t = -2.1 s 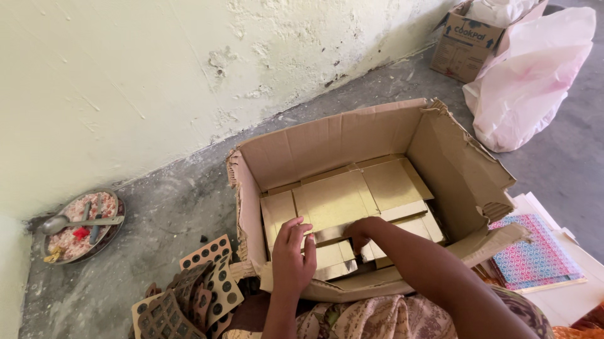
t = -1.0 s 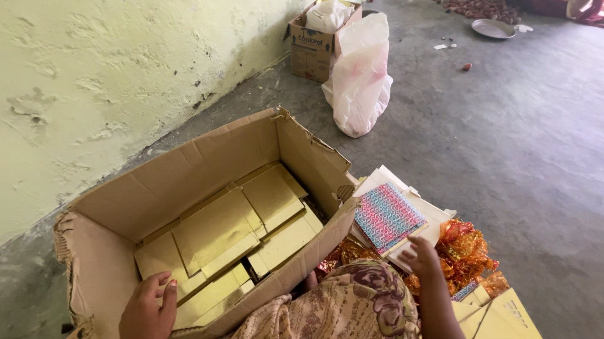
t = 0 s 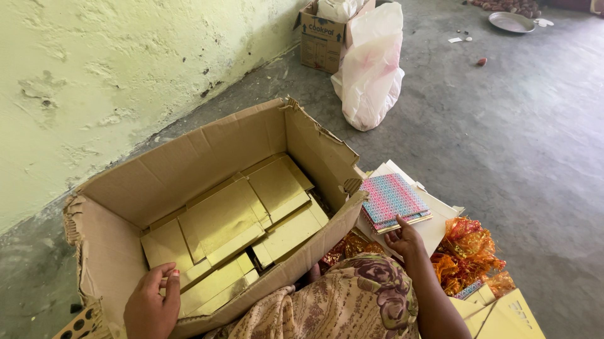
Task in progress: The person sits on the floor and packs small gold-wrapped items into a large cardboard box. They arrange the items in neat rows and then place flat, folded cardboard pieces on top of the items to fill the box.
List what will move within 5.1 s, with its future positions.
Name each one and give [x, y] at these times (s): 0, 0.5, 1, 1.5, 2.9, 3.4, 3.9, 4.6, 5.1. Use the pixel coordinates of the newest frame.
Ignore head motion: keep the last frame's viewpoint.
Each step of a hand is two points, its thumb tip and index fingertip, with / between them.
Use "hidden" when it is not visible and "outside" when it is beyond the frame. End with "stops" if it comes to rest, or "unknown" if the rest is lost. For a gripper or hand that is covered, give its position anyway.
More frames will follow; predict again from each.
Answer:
stack of pink and blue patterned sheets: [393, 201] [417, 200] [501, 288] [501, 288] [501, 288] [501, 288] [501, 288] hidden hidden
flat white cardboard box blank: [431, 224] [431, 224] [431, 224] [431, 224] [442, 219] [442, 246] [225, 259] [181, 239] [187, 243]
left hand: [174, 273]/[171, 266] [175, 273]/[172, 267] [175, 273]/[172, 266] [173, 274]/[171, 269] [174, 278]/[172, 273] [192, 270]/[188, 262] [246, 250]/[224, 221] [230, 256]/[214, 227] [222, 254]/[213, 229]
right hand: [399, 215]/[396, 223] [426, 224]/[422, 221] [463, 259]/[453, 256] [418, 238]/[432, 242] [436, 235]/[431, 236] [414, 198]/[417, 185] [315, 191]/[312, 178] [306, 203]/[315, 166] [304, 205]/[308, 170]

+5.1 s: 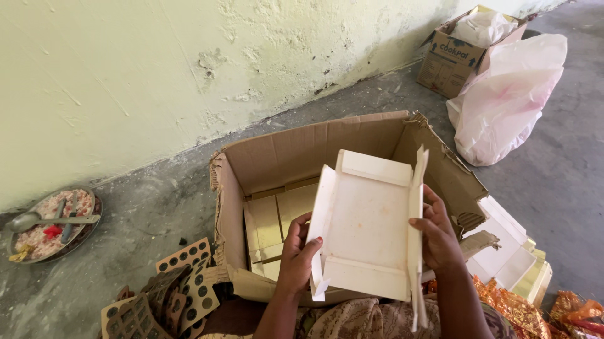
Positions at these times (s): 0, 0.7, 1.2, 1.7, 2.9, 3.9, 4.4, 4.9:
flat white cardboard box blank: [369, 227] [367, 219] [365, 220] [361, 212] [395, 181] [369, 231] [363, 236] [362, 235]
left hand: [319, 240]/[315, 214] [311, 233]/[306, 213] [301, 229]/[301, 213] [294, 228]/[294, 214] [296, 232]/[274, 216] [289, 232]/[276, 219] stops
right hand: [410, 221]/[418, 187] [426, 212]/[421, 190] [426, 213]/[421, 192] [442, 208]/[423, 200] [439, 189]/[437, 177] [390, 252]/[375, 244] [393, 254]/[373, 255] [359, 262]/[334, 261]

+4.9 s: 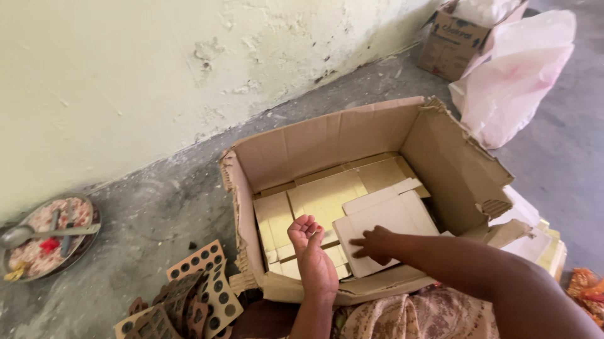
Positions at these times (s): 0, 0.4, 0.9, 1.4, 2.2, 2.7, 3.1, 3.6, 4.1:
partly folded white cardboard box blank: [520, 224] [520, 224] [520, 224] [520, 224] [539, 213] outside [572, 155] [368, 162] [358, 178]
left hand: [320, 230]/[306, 218] [334, 232]/[324, 220] [371, 255]/[363, 240] [370, 260]/[362, 242] [378, 261]/[371, 243] [384, 261]/[377, 246] [372, 244]/[362, 222] [335, 225]/[309, 209] [330, 225]/[311, 206]
right hand: [381, 256]/[355, 257] [369, 249]/[350, 233] [498, 191]/[504, 182] [477, 232]/[492, 227] [497, 232]/[501, 208] outside [585, 202]/outside [416, 196]/[438, 179] [430, 193]/[426, 176]

